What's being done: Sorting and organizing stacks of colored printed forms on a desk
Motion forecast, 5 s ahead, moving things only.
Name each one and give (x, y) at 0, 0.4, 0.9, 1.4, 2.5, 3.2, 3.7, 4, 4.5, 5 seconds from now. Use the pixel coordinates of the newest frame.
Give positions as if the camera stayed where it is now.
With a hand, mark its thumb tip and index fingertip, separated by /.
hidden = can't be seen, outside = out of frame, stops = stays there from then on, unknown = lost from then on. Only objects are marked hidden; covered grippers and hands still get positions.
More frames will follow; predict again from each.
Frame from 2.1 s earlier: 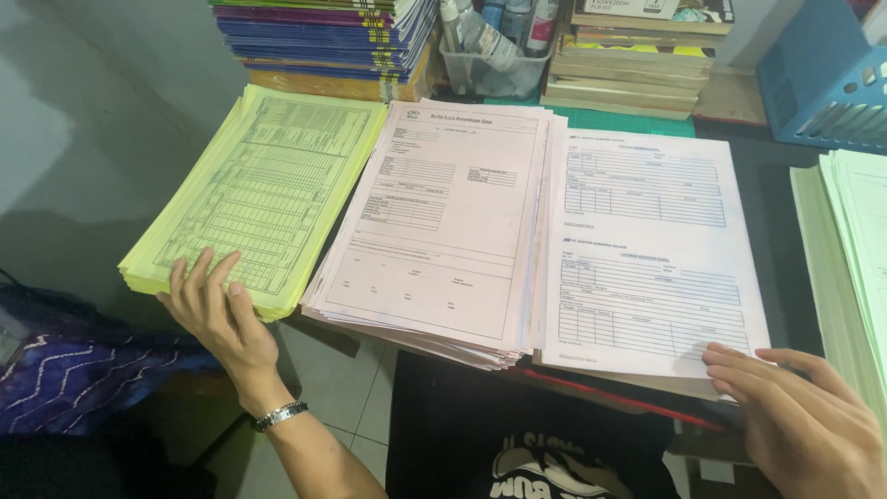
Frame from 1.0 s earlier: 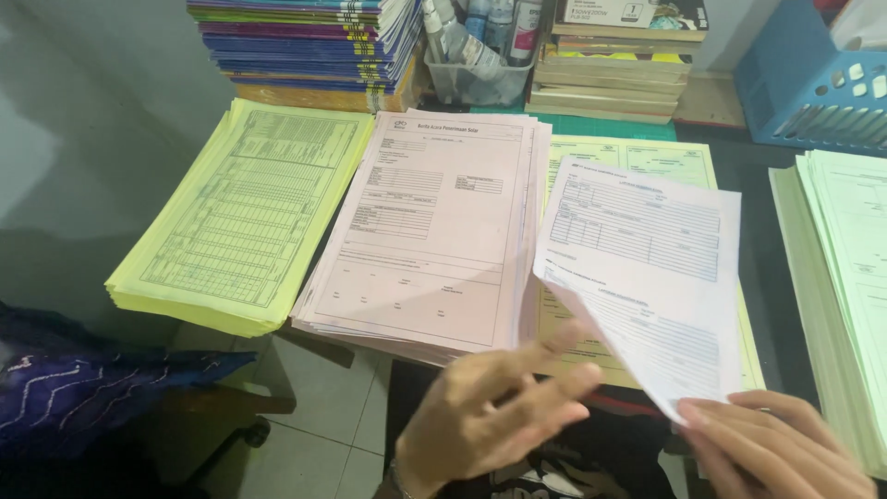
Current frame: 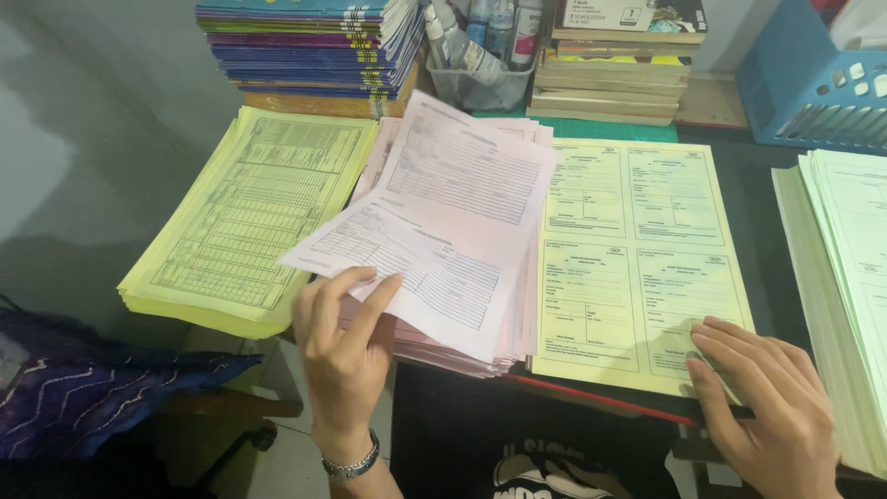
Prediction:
yellow form with four panels: (635, 258) (635, 258) (635, 258) (635, 258) (633, 256) (637, 275) (630, 301) (622, 310) (369, 188) (237, 213)
left hand: (348, 308)/(391, 274) (391, 322)/(410, 297) (411, 335)/(411, 307) (431, 354)/(421, 307) (440, 360)/(434, 319) (521, 373)/(512, 343) (585, 417)/(591, 411) (567, 396)/(574, 396) (334, 306)/(328, 294) (226, 290)/(218, 288)
right hand: (694, 361)/(692, 340) (691, 362)/(691, 344) (691, 360)/(689, 349) (668, 410)/(665, 347) (716, 403)/(710, 358) (703, 427)/(700, 390) outside/(638, 440) outside/(759, 394) (711, 349)/(711, 330) (705, 350)/(707, 331)

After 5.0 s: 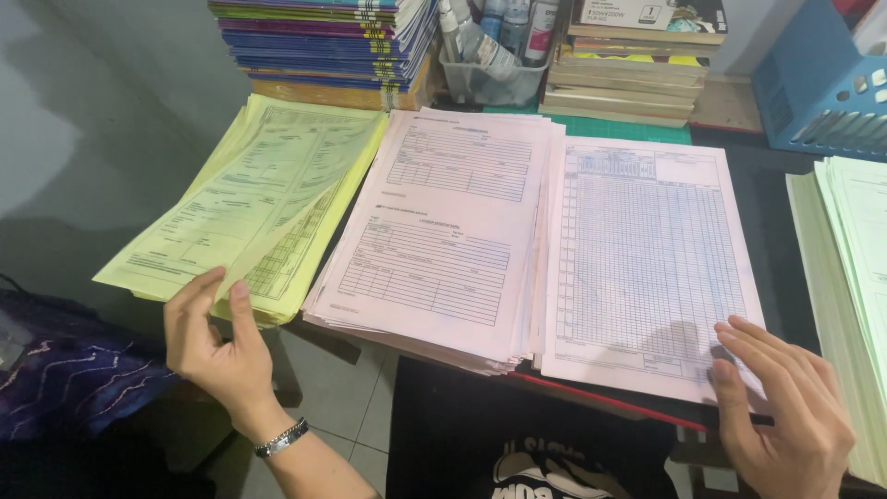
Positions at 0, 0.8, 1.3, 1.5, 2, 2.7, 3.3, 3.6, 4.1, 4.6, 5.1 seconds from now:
yellow form with four panels: (249, 201) (270, 197) stops
pink form with dense blue grid: (647, 263) (647, 263) (647, 263) (646, 265) (651, 262) (657, 264) (643, 296) (544, 261) (467, 237) stops
left hand: (237, 279)/(228, 276) (213, 294)/(229, 275) (226, 293)/(227, 269) (225, 292)/(228, 269) (229, 294)/(230, 269) (235, 287)/(232, 266) (573, 385)/(583, 370) (508, 353)/(502, 342) (398, 318)/(412, 300) (423, 343)/(427, 315) (420, 341)/(431, 321)
right hand: (719, 355)/(721, 336) (715, 355)/(716, 339) (682, 398)/(678, 348) (692, 420)/(678, 357) (721, 404)/(704, 384) (753, 390)/(747, 376) (665, 483)/(662, 414) (720, 377)/(714, 358) (712, 364)/(707, 356) stops

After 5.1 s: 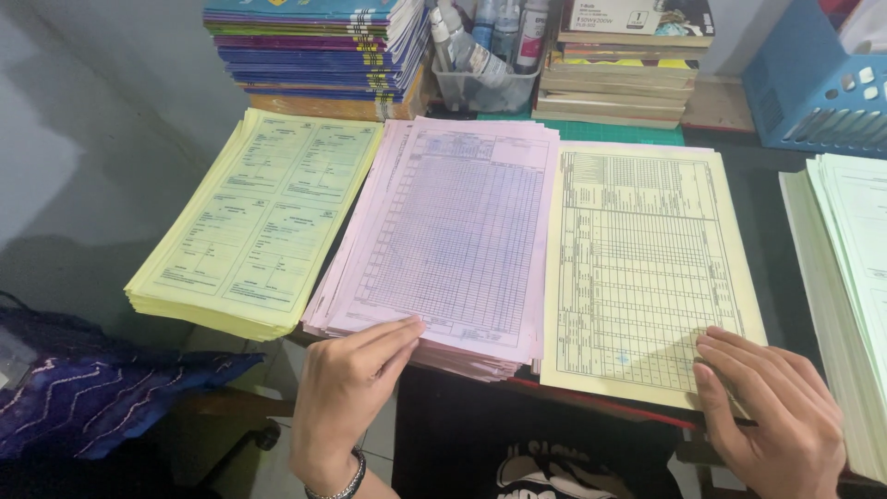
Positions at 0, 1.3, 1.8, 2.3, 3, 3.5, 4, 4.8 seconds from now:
pink form with dense blue grid: (457, 236) (453, 237) (439, 234) stops
yellow form with long table: (646, 266) (644, 264) (643, 264) (648, 275) (658, 265) (637, 305) (554, 277) (270, 220)
left hand: (414, 346)/(424, 326) (453, 363)/(436, 301) (449, 360)/(430, 298) (451, 359)/(431, 293) (483, 346)/(463, 298) (577, 377)/(564, 389) (476, 337)/(482, 318) (228, 301)/(234, 285)
right hand: (699, 362)/(696, 360) (691, 430)/(666, 368) (724, 399)/(711, 371) (724, 395)/(722, 380) (768, 406)/(773, 393) outside/(654, 428) (692, 387)/(693, 370) (667, 410)/(671, 360)

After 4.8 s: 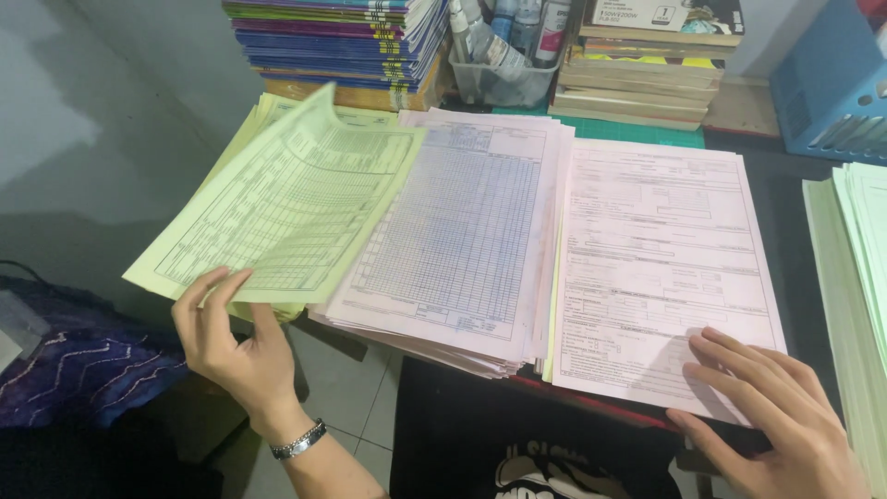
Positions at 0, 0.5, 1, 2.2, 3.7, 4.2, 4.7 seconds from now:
yellow form with long table: (284, 208) (266, 211) (268, 207) (273, 195) stops
left hand: (241, 286)/(246, 270) (229, 291)/(226, 278) (216, 295)/(216, 280) (230, 298)/(240, 274) (301, 292)/(292, 261) (306, 284)/(302, 263) (307, 283)/(303, 263)
right hand: (676, 419)/(683, 368) (674, 418)/(684, 367) (674, 415)/(684, 370) (674, 412)/(685, 369) (686, 421)/(680, 372) (711, 393)/(696, 394) (718, 406)/(709, 390)

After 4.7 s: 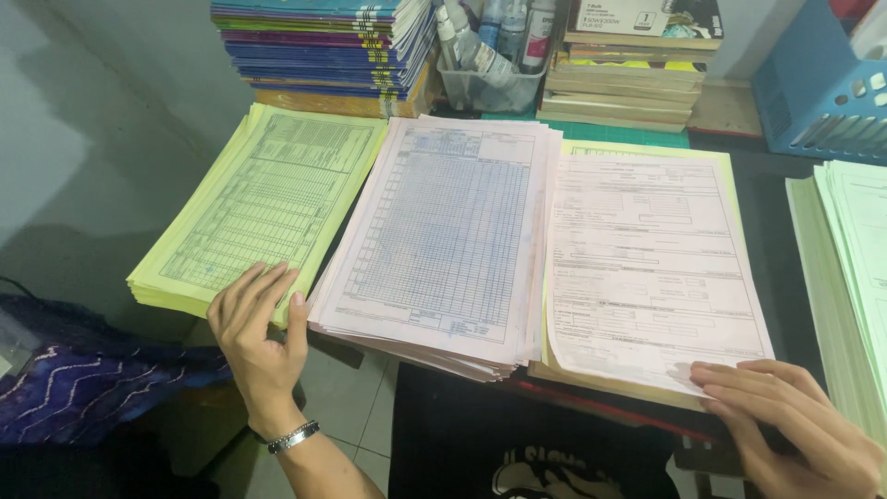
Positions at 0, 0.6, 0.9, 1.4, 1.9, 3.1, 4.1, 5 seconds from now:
pink form with text sections: (651, 270) (646, 285) (654, 305) (625, 347) (421, 263) (447, 233) stops
yellow form with long table: (651, 148) (651, 148) (651, 148) (651, 148) (651, 148) (651, 148) (644, 271) (653, 273)
left hand: (299, 293)/(296, 273) (512, 372)/(509, 330) (606, 410)/(621, 398) (545, 406)/(544, 385) (360, 299)/(329, 280) (362, 314)/(382, 297) (393, 344)/(382, 306) (428, 318)/(412, 291)
right hand: (711, 404)/(702, 389) (698, 420)/(695, 405) (716, 460)/(711, 432) (697, 444)/(701, 384) (688, 414)/(693, 376) (690, 408)/(691, 380) (736, 411)/(692, 383) (766, 395)/(755, 377)

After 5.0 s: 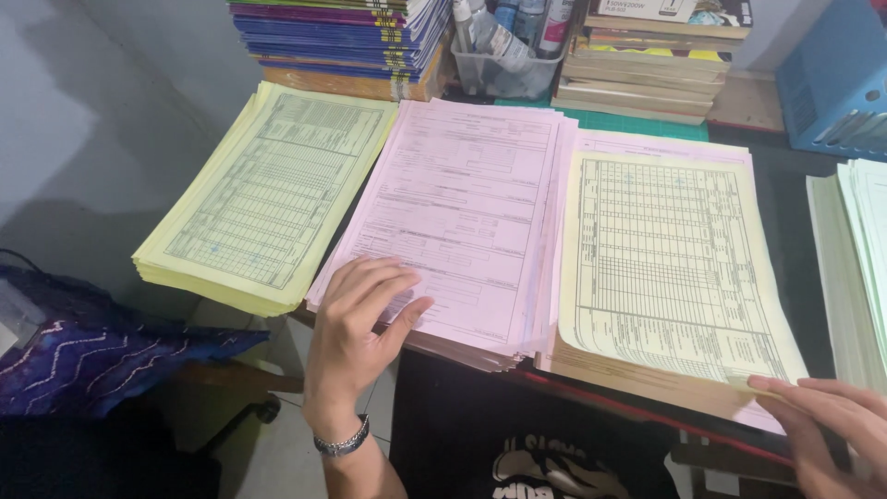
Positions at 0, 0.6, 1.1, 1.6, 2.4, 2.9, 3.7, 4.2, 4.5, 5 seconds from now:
yellow form with long table: (668, 270) (683, 266) (669, 298) (593, 299) (270, 221) (265, 197) (271, 190) stops
left hand: (433, 307)/(419, 279) (544, 351)/(542, 324) (601, 385)/(607, 397) (509, 351)/(517, 347) (207, 298)/(214, 282) (201, 281)/(212, 265) (222, 284)/(229, 273) (244, 286)/(246, 254) stops
right hand: (774, 396)/(763, 378) (811, 418)/(830, 403) (674, 457)/(690, 428) (735, 376)/(731, 360) (721, 360)/(715, 358) (719, 360)/(709, 366) (714, 367)/(712, 367) (721, 363)/(711, 366) (717, 363)/(711, 364) (717, 355)/(712, 350)

